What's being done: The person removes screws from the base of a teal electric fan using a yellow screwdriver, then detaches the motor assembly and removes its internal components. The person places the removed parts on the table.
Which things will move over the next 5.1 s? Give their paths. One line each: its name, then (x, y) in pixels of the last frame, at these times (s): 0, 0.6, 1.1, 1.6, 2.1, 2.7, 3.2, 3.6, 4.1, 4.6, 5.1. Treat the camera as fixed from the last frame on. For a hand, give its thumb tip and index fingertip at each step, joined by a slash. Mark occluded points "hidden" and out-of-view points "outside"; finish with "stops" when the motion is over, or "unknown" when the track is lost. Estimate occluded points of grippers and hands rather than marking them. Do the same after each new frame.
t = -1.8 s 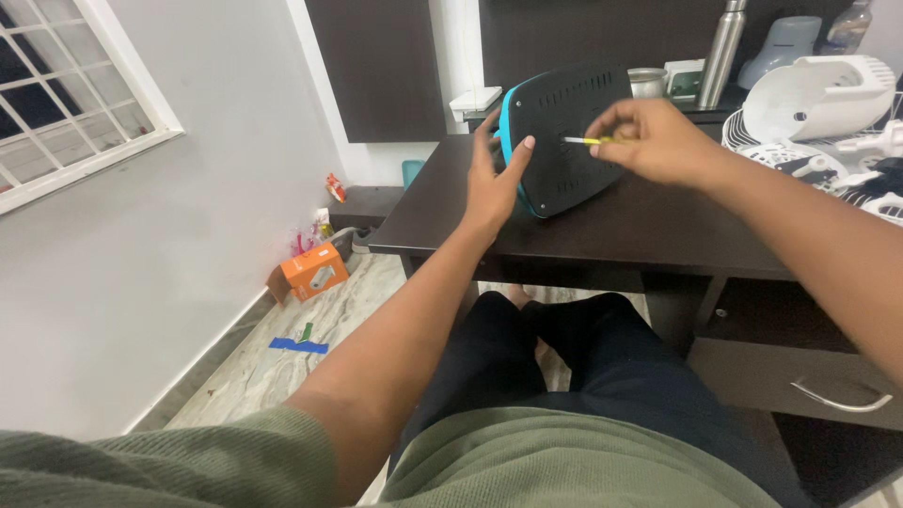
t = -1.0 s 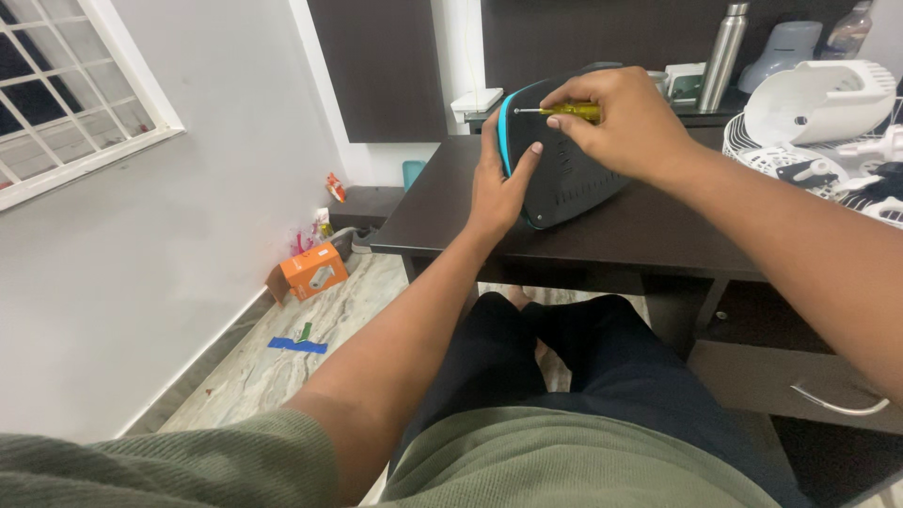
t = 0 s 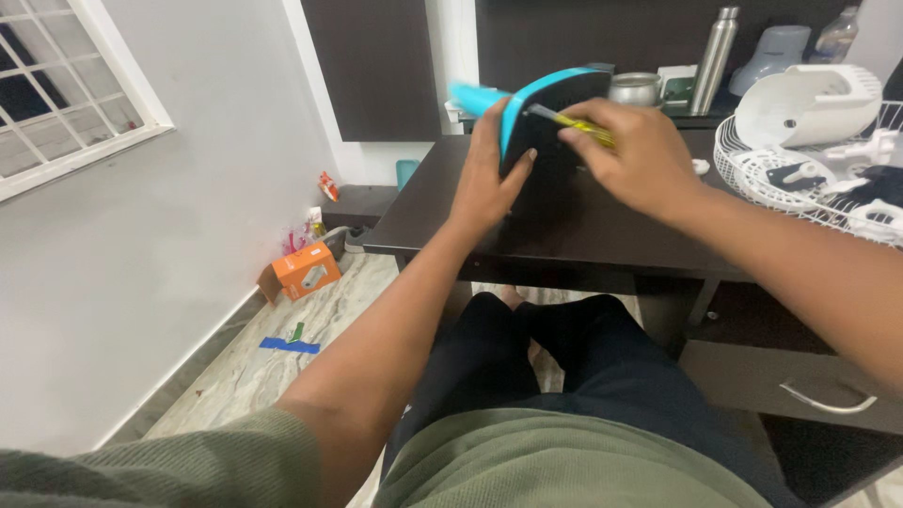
teal fan base with stand: (539, 138) (536, 155) (543, 152) (546, 150) (545, 154) (545, 157) (537, 155) (529, 156) stops
yellow screwdriver: (578, 126) (641, 203) (641, 202) (633, 199) (637, 209) stops
black plastic gearbox housing: (880, 183) (880, 183) (880, 183) (880, 183) (880, 183) (880, 183) (880, 183) (880, 183) (880, 183) outside (631, 141)
small white plastic knob pin: (804, 174) (804, 174) (804, 174) (804, 174) (799, 172) (795, 171) (821, 144) (853, 121) hidden hidden hidden
left hand: (531, 152)/(506, 92) (543, 216)/(537, 146) (542, 210)/(547, 169) (559, 215)/(550, 147) (578, 223)/(551, 151) (572, 207)/(555, 173) (564, 201)/(555, 172) (563, 203)/(554, 174) (562, 200)/(553, 172) (564, 201)/(554, 174) (629, 143)/(624, 118)
right hand: (567, 139)/(566, 124) (631, 208)/(637, 182) (632, 209)/(638, 184) (631, 211)/(636, 182) (682, 169)/(689, 155) (785, 191)/(798, 156) (819, 153)/(823, 134) (844, 122)/(846, 110) (855, 155)/(862, 141) (841, 156)/(853, 138) (634, 166)/(631, 140)

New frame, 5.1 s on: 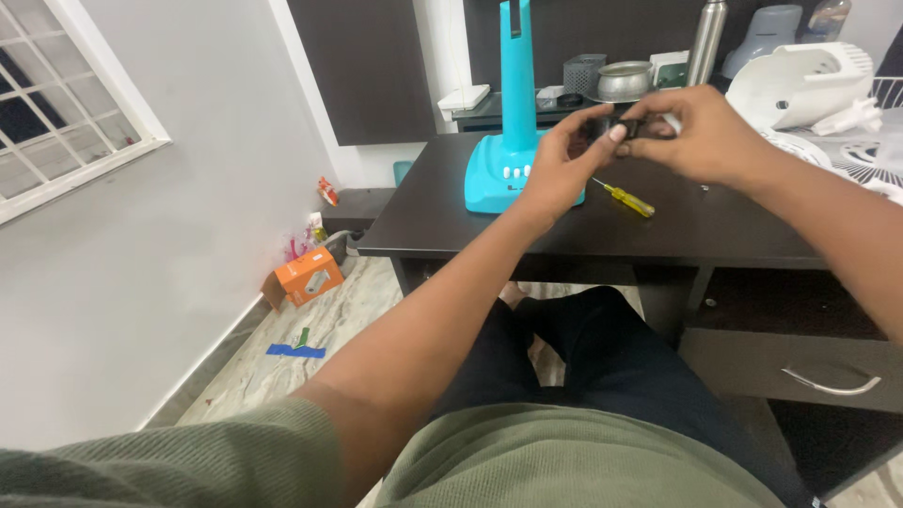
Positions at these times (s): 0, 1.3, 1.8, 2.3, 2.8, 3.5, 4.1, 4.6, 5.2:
black plastic gearbox housing: (617, 130) (634, 165) (630, 165) (633, 175) (633, 175) (633, 175) (633, 175) (631, 172) (657, 174)
metal fan motor with wires: hidden hidden hidden hidden (635, 129) (551, 135) (542, 145) (537, 156) (523, 158)
left hand: (621, 134)/(616, 109) (641, 184)/(635, 145) (625, 183)/(622, 148) (615, 162)/(609, 129) (653, 179)/(609, 71) (535, 95)/(561, 121) (497, 113)/(573, 131) (498, 123)/(566, 138) (487, 128)/(558, 138)

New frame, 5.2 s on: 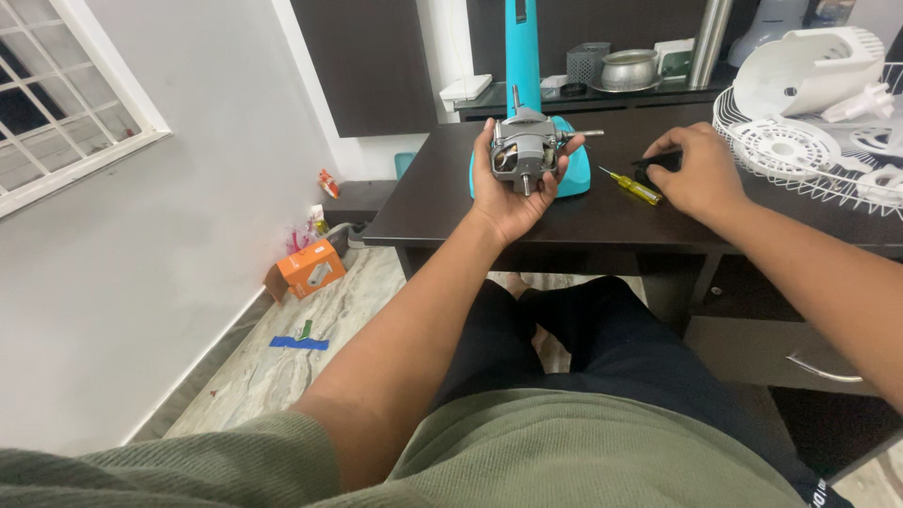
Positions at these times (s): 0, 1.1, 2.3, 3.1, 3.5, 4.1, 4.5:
black plastic gearbox housing: (660, 161) (650, 164) hidden hidden hidden hidden (641, 176)
metal fan motor with wires: (525, 147) (531, 149) (544, 143) (597, 88) (593, 98) (543, 123) (522, 123)
left hand: (487, 117)/(560, 126) (492, 116)/(566, 130) (492, 122)/(567, 131) (521, 120)/(547, 139) (537, 129)/(542, 122) (525, 128)/(534, 131) (487, 120)/(519, 132)
right hand: (652, 172)/(654, 156) (632, 173)/(654, 144) (543, 206)/(539, 107) (631, 53)/(572, 103) (635, 57)/(564, 115) (541, 112)/(556, 149) (598, 179)/(605, 115)

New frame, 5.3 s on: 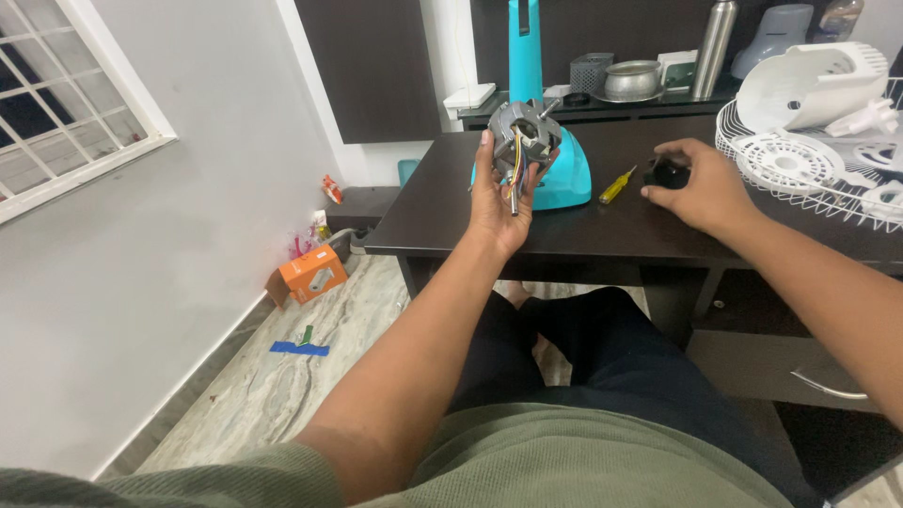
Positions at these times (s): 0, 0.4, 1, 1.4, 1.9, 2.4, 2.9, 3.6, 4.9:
black plastic gearbox housing: (667, 171) (667, 165) (674, 158) (654, 107) (594, 78) (587, 99) (587, 97) (579, 100) (544, 115)
right hand: (645, 194)/(662, 153) (644, 182)/(664, 154) (647, 171)/(664, 123) (630, 125)/(645, 90) (607, 63)/(609, 67) (602, 76)/(598, 105) (597, 91)/(597, 88) (572, 124)/(569, 85) (555, 140)/(551, 98)

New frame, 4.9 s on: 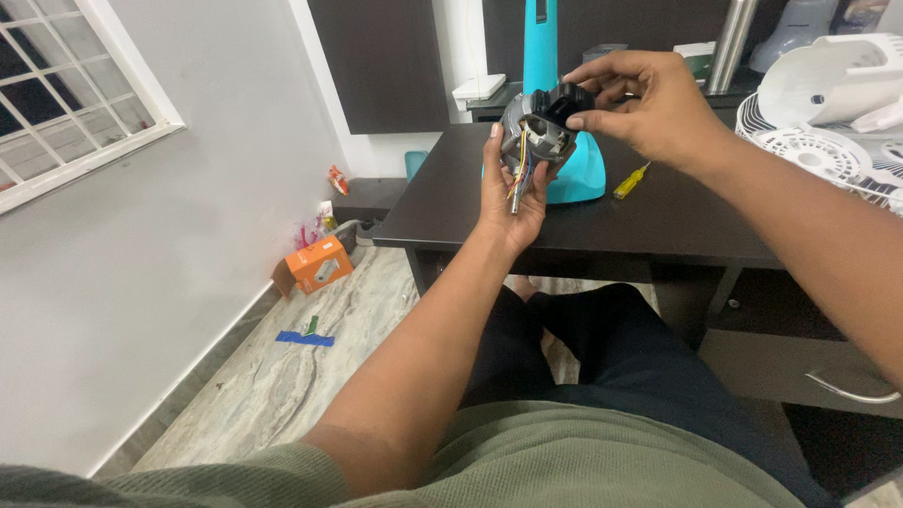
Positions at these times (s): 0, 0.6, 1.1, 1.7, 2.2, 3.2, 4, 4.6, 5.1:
black plastic gearbox housing: (563, 104) (565, 109) (559, 111) (550, 109) (540, 108) (540, 104) (527, 98) (509, 79) (526, 75)
metal fan motor with wires: (536, 131) (538, 136) (535, 137) (532, 137) (530, 136) (527, 134) (514, 127) (500, 110) (516, 103)
left hand: (499, 123)/(549, 139) (497, 127)/(551, 133) (491, 127)/(551, 128) (488, 128)/(548, 131) (486, 128)/(546, 129) (484, 124)/(546, 129) (473, 120)/(529, 122) (457, 102)/(518, 109) (472, 97)/(533, 104)
right hand: (573, 131)/(570, 87) (580, 134)/(580, 95) (582, 106)/(566, 78) (570, 120)/(544, 74) (564, 121)/(554, 86) (563, 112)/(548, 88) (596, 190)/(583, 146) (570, 199)/(568, 176) (602, 145)/(592, 116)

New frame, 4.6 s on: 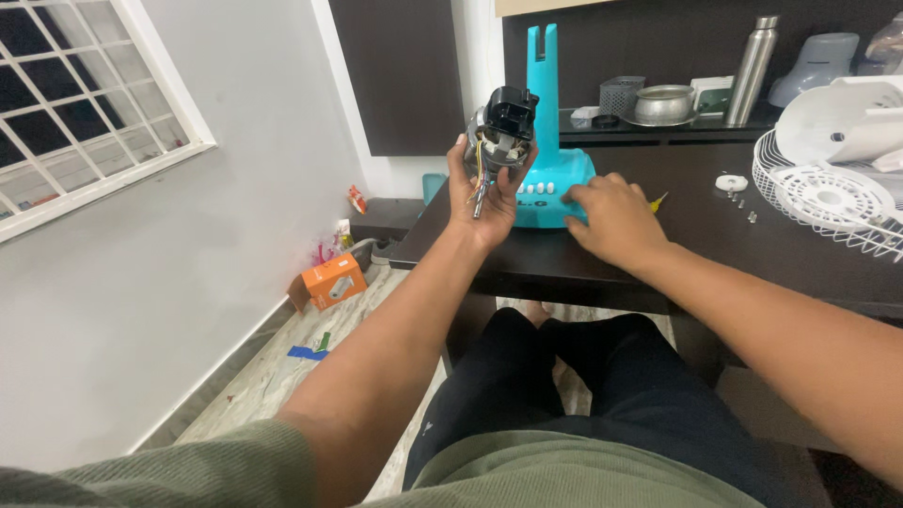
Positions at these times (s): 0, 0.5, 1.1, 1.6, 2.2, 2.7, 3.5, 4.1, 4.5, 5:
black plastic gearbox housing: (509, 111) (525, 107) (606, 74) (652, 65) (628, 108) (629, 125) (630, 118) (614, 136) (607, 139) (605, 143)
metal fan motor with wires: (501, 140) (516, 134) (598, 107) (642, 98) (631, 134) (631, 147) (630, 141) (619, 164) stops
left hand: (460, 133)/(518, 139) (474, 128)/(532, 134) (545, 114)/(609, 115) (578, 108)/(654, 148) (650, 157)/(636, 78) (629, 159)/(630, 118) (643, 248)/(598, 101) (647, 202)/(598, 124) (652, 194)/(601, 135) (650, 197)/(605, 143)
right hand: (569, 224)/(567, 202) (600, 173)/(590, 145) (591, 164)/(603, 90) (635, 150)/(644, 90) (639, 178)/(644, 106) (637, 191)/(635, 118) (638, 192)/(639, 123) (637, 195)/(631, 127) (646, 186)/(633, 114) (756, 167)/(748, 161)

